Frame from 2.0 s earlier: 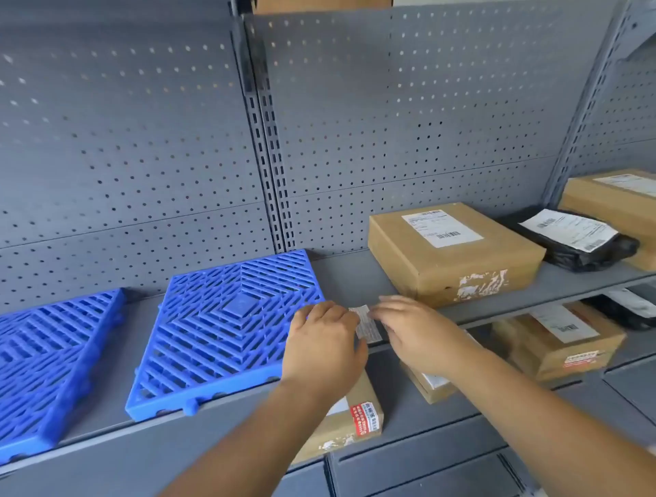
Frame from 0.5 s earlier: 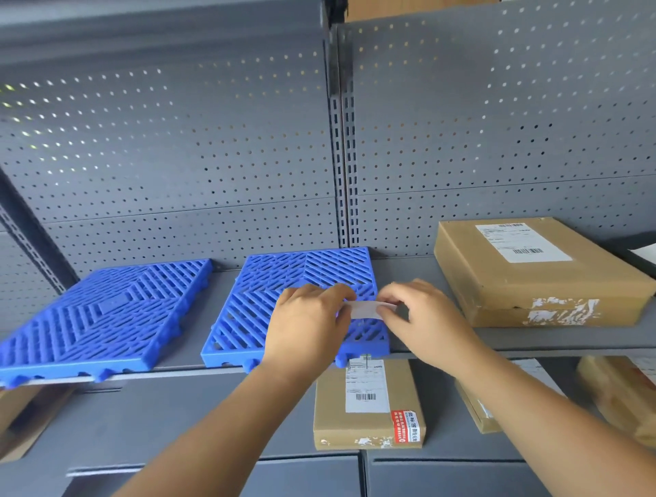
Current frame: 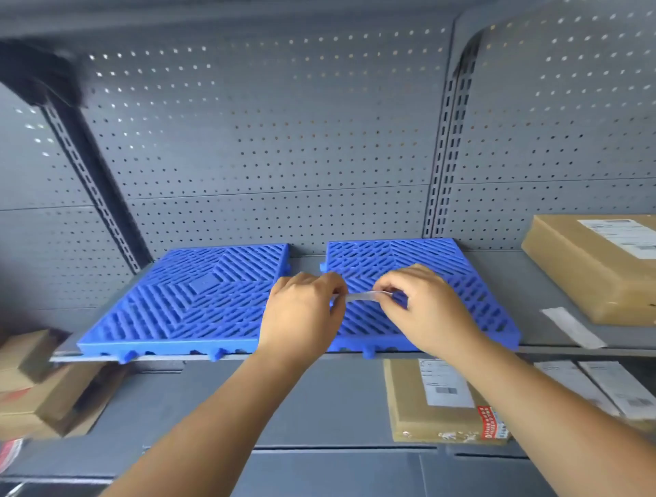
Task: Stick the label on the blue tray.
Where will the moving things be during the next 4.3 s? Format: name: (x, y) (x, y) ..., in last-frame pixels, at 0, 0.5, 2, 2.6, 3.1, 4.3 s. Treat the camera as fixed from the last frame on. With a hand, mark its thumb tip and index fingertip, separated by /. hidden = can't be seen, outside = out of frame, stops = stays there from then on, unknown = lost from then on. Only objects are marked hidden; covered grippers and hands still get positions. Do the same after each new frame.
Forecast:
small white paper label: (362, 296) (236, 307) (173, 331) stops
left hand: (335, 298)/(336, 298) (202, 308)/(210, 306) (141, 340)/(145, 338) (148, 333)/(154, 308) (293, 349)/(277, 305) (560, 337)/(542, 297)
right hand: (379, 297)/(379, 299) (251, 308)/(248, 310) (185, 340)/(187, 344) (204, 330)/(219, 314) (356, 343)/(373, 306) (615, 339)/(592, 311)

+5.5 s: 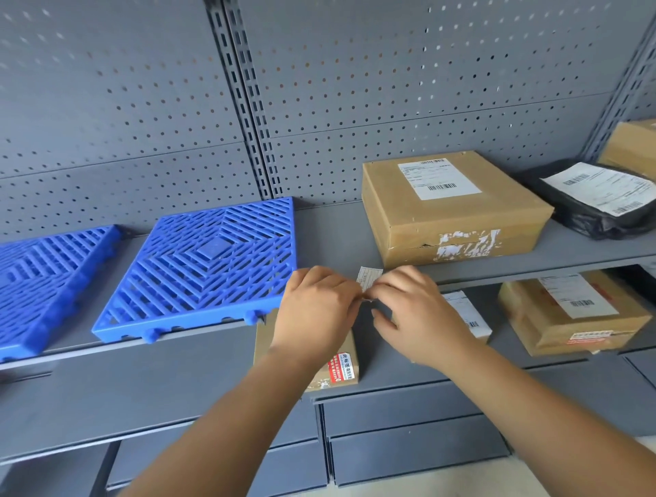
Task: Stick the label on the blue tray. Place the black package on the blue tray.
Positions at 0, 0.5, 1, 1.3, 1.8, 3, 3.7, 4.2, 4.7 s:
small white paper label: (368, 280) (324, 282) (218, 275) (179, 286) (169, 306) (144, 310) (161, 323) (177, 335) hidden
left hand: (353, 298)/(351, 305) (300, 283)/(301, 281) (205, 277)/(210, 272) (161, 289)/(175, 285) (163, 316)/(171, 314) (158, 314)/(167, 296) (224, 303)/(210, 264) (454, 341)/(427, 283) outside
right hand: (378, 311)/(369, 301) (345, 281)/(345, 279) (245, 268)/(247, 274) (216, 280)/(218, 283) (209, 305)/(213, 307) (204, 302)/(213, 282) (254, 307)/(280, 266) (499, 342)/(528, 287) outside

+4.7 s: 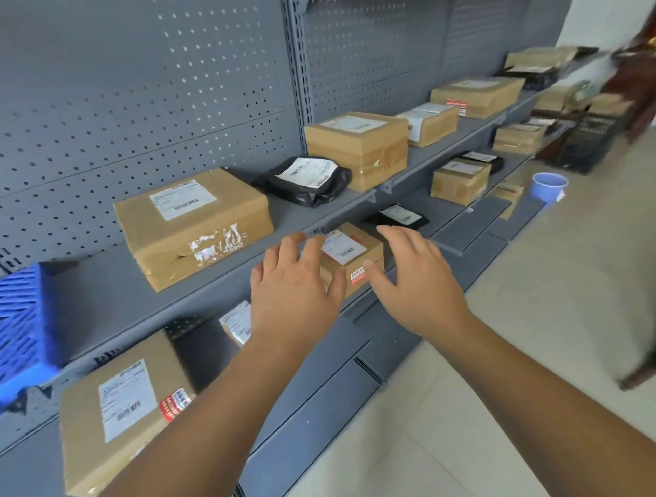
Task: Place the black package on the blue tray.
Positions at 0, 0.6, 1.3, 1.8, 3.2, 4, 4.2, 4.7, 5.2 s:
larger black package with white shipping label: (305, 179) (305, 179) (302, 173) (300, 182) (305, 159) (81, 270) outside outside outside
left hand: (339, 267)/(319, 238) (339, 191)/(327, 174) (308, 175)/(298, 166) (301, 182)/(288, 175) (301, 165)/(299, 152) (43, 307)/(33, 285) outside outside outside
right hand: (369, 263)/(380, 228) (351, 182)/(355, 172) (323, 163)/(320, 161) (322, 172)/(321, 174) (336, 143)/(326, 134) (136, 244)/(110, 228) (20, 321)/outside outside outside

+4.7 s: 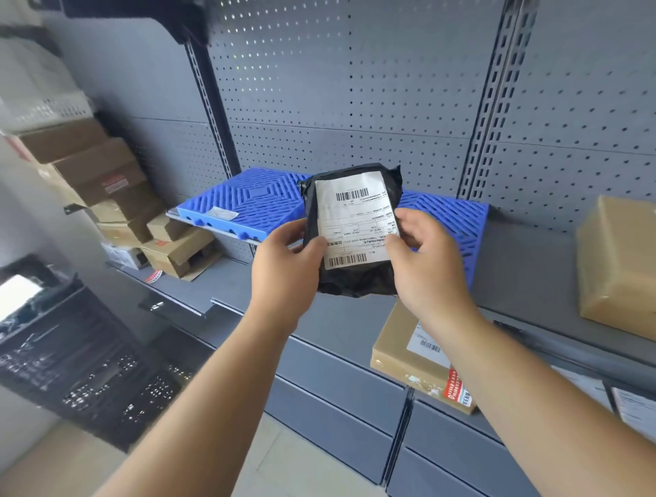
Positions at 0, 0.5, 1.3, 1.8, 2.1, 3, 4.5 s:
larger black package with white shipping label: (355, 229) (366, 195) (374, 207) (368, 208) (371, 207) (371, 207) hidden
left hand: (318, 239)/(323, 219) (335, 195)/(342, 183) (344, 196)/(351, 195) (340, 190)/(343, 176) (352, 193)/(358, 175) (627, 346)/outside unknown
right hand: (393, 235)/(394, 210) (392, 198)/(392, 180) (386, 204)/(402, 188) (373, 197)/(396, 183) (378, 203)/(402, 189) outside unknown

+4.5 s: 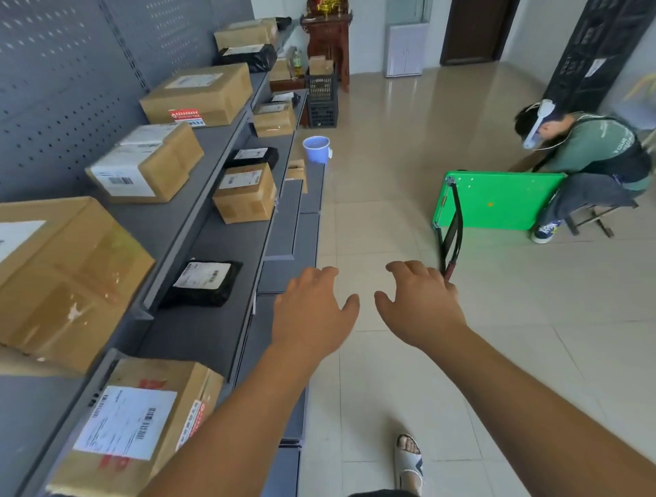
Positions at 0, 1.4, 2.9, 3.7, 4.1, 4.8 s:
smaller black package with white shipping label: (203, 281) (203, 281) (206, 278) (214, 273) (225, 265) (249, 271)
left hand: (355, 292)/(335, 267) (289, 193)/(281, 194) (210, 277)/(212, 285) (217, 274)/(220, 273) (230, 265)/(230, 267) (267, 264)/(258, 271)
right hand: (379, 290)/(390, 265) (299, 178)/(299, 174) (221, 258)/(223, 257) (229, 252)/(220, 256) (240, 241)/(232, 247) (260, 237)/(252, 242)

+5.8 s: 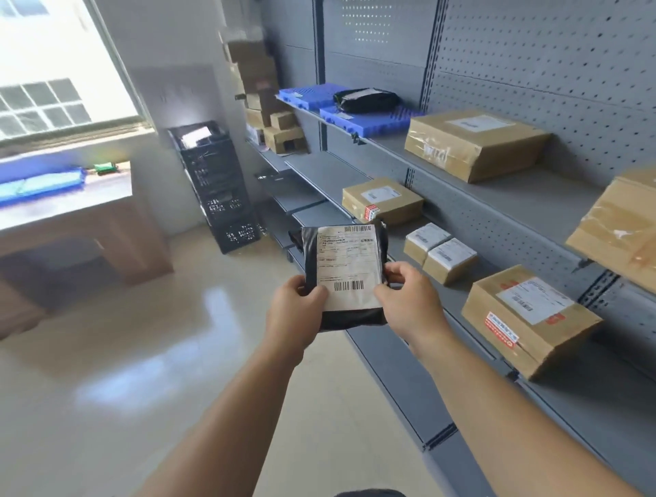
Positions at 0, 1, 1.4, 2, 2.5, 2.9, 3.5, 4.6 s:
smaller black package with white shipping label: (345, 275) (254, 159) (226, 130) (259, 96) (326, 75) (355, 69) (372, 86) (374, 96)
left hand: (320, 289)/(327, 281) (240, 169)/(243, 165) (214, 138)/(217, 136) (248, 103)/(250, 101) (316, 83)/(319, 81) (347, 76)/(348, 80) (367, 89)/(363, 93) (371, 94)/(378, 84)
right hand: (379, 284)/(378, 267) (275, 162)/(274, 155) (245, 135)/(245, 127) (274, 102)/(272, 95) (340, 83)/(337, 73) (366, 79)/(359, 67) (380, 91)/(373, 85) (383, 94)/(399, 88)

